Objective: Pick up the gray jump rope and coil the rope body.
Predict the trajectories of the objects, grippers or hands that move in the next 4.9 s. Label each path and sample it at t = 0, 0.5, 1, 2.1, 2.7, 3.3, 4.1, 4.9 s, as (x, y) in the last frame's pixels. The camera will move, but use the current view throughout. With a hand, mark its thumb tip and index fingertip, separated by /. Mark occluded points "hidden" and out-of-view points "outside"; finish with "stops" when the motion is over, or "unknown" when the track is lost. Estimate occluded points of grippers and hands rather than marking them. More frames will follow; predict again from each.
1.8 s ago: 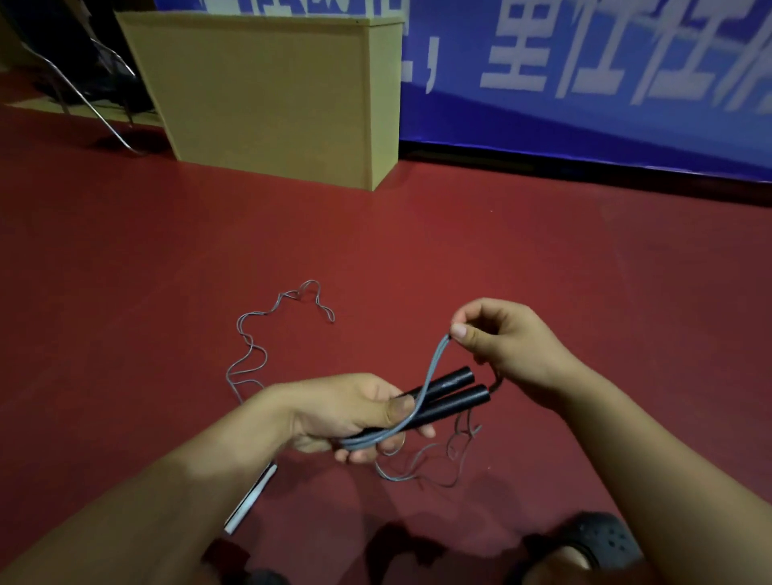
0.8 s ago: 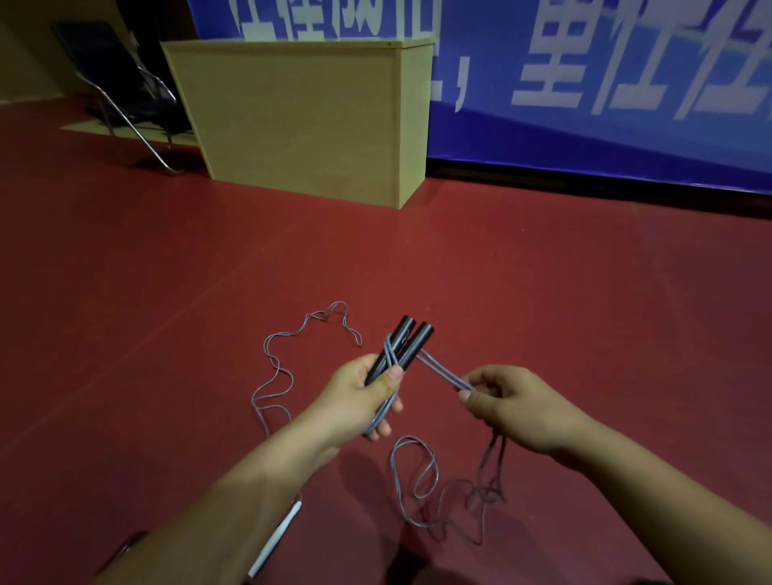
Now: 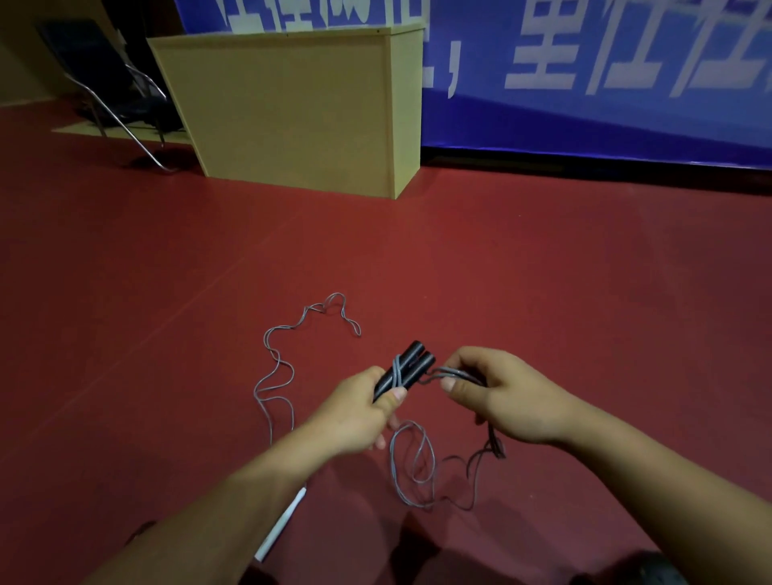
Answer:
gray jump rope with black handles: (399, 373) (442, 431) (454, 416) (409, 354) (396, 348) (389, 356) (448, 430) (450, 409)
left hand: (401, 387)/(397, 394) (442, 447)/(432, 451) (455, 430)/(447, 430) (411, 369)/(412, 380) (394, 357)/(394, 373) (387, 365)/(374, 358) (446, 446)/(426, 442) (441, 428)/(442, 425)
right hand: (441, 378)/(447, 387) (450, 377)/(455, 380) (439, 379)/(449, 385) (430, 350)/(445, 379) (430, 373)/(431, 387) (432, 389)/(463, 409) (435, 362)/(443, 375) (452, 359)/(460, 365)

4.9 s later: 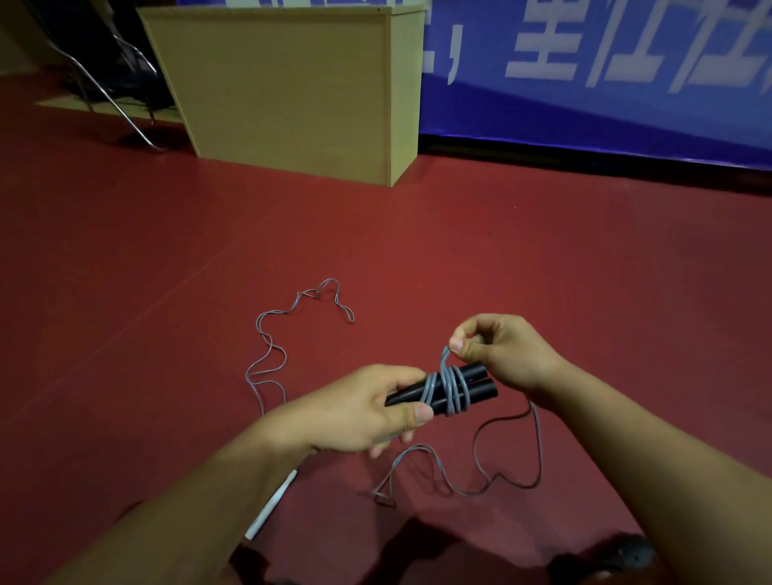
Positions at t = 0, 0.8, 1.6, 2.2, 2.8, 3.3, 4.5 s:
gray jump rope with black handles: (443, 391) (371, 311) (387, 352) (414, 396) (433, 407) (464, 384) (387, 330)
left hand: (434, 409)/(434, 406) (367, 335)/(365, 332) (373, 371)/(361, 381) (400, 413)/(376, 413) (421, 421)/(400, 427) (451, 405)/(438, 413) (377, 354)/(379, 359)
right hand: (446, 343)/(454, 349) (410, 364)/(419, 387) (441, 335)/(452, 354) (423, 345)/(436, 365) (424, 359)/(440, 378) (456, 374)/(459, 378) (423, 371)/(432, 382)

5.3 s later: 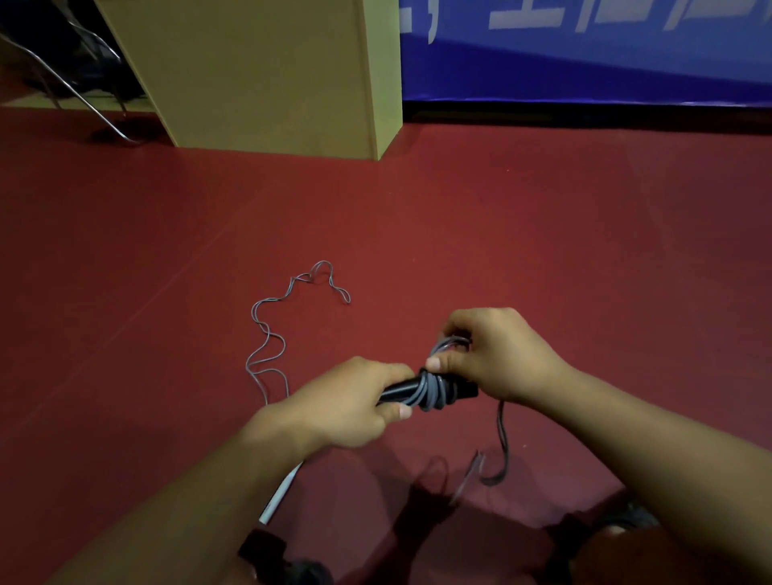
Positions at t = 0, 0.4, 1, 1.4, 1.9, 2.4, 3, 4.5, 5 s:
gray jump rope with black handles: (428, 391) (460, 393) (442, 323) (394, 292) (373, 300) (372, 340) (461, 408) (372, 301) (397, 361)
left hand: (410, 406)/(404, 394) (436, 415)/(439, 408) (432, 357)/(432, 350) (390, 321)/(380, 329) (365, 319)/(357, 322) (364, 356)/(342, 359) (435, 413)/(434, 398) (362, 319)/(352, 312) (388, 372)/(379, 354)
right hand: (424, 360)/(442, 346) (446, 347)/(449, 333) (438, 338)/(432, 344) (411, 343)/(414, 351) (419, 355)/(433, 368) (411, 345)/(432, 362) (448, 338)/(464, 330) (403, 362)/(403, 377) (414, 342)/(414, 368)

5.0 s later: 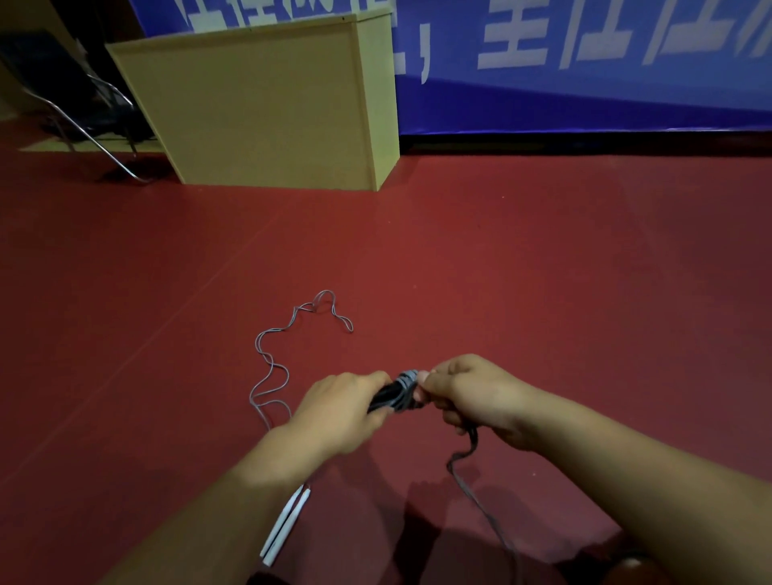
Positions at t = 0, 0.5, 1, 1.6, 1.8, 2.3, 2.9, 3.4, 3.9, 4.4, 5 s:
gray jump rope with black handles: (401, 392) (460, 425) (488, 377) (386, 319) (367, 321) (355, 343) (411, 414) (457, 440) (456, 351) (410, 318) (394, 330)
left hand: (391, 403)/(382, 385) (443, 438)/(427, 419) (461, 414)/(463, 398) (384, 343)/(369, 354) (365, 341)/(350, 356) (352, 365)/(335, 373) (388, 413)/(388, 396) (426, 430)/(434, 417) (425, 377)/(418, 377) (397, 341)/(385, 351) (381, 348)/(364, 353)
right hand: (416, 373)/(417, 399) (434, 372)/(464, 390) (459, 362)/(466, 375) (419, 366)/(438, 393) (417, 383)/(430, 382) (411, 382)/(440, 395) (426, 357)/(424, 363) (461, 358)/(471, 352) (451, 375)/(443, 365) (418, 386)/(433, 395) (415, 391)/(430, 395)

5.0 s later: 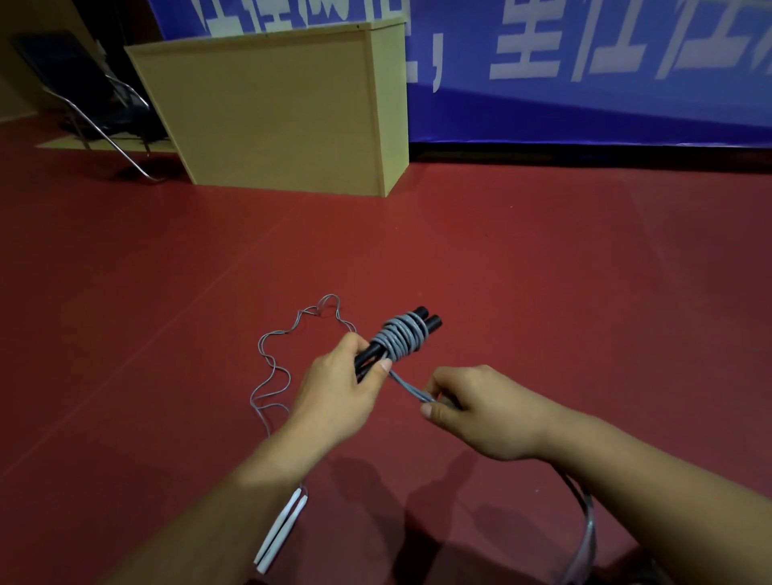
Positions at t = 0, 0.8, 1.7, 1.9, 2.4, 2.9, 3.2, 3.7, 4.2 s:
gray jump rope with black handles: (399, 339) (396, 367) (485, 384) (446, 324) (394, 317) (398, 352) (387, 363) (413, 421) (443, 465)
left hand: (385, 356)/(368, 361) (381, 381)/(371, 368) (437, 410)/(444, 394) (412, 366)/(417, 358) (376, 339)/(374, 351) (376, 369)/(363, 370) (375, 371)/(360, 372) (393, 414)/(387, 409) (412, 442)/(412, 444)
right hand: (419, 403)/(434, 407) (431, 395)/(448, 404) (470, 367)/(466, 370) (442, 373)/(460, 389) (413, 414)/(418, 413) (409, 426)/(428, 426) (428, 427)/(437, 430) (448, 389)/(455, 395) (454, 377)/(464, 375)

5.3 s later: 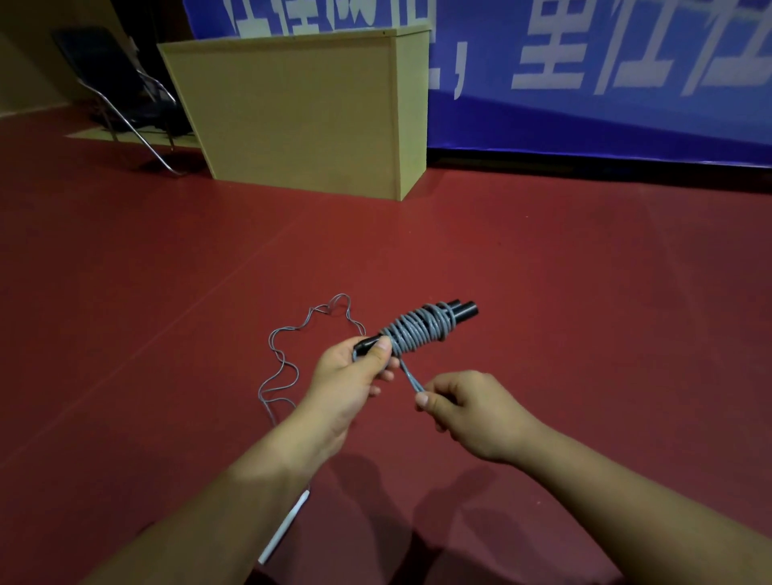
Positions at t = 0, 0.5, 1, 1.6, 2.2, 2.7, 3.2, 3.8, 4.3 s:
gray jump rope with black handles: (417, 328) (413, 352) (406, 384) (428, 408) (418, 394) (399, 388) (400, 394) (414, 388) (413, 385)
left hand: (387, 339)/(394, 347) (392, 352)/(381, 370) (401, 383)/(380, 391) (403, 366)/(407, 374) (424, 339)/(437, 356) (436, 342)/(432, 355) (430, 406)/(434, 365) (438, 379)/(437, 351) (421, 359)/(436, 346)
right hand: (416, 393)/(428, 413) (407, 412)/(429, 423) (419, 401)/(424, 409) (431, 360)/(430, 375) (427, 356)/(417, 358) (429, 337)/(434, 364) (438, 332)/(452, 351) (449, 328)/(462, 323) (449, 334)/(464, 324)

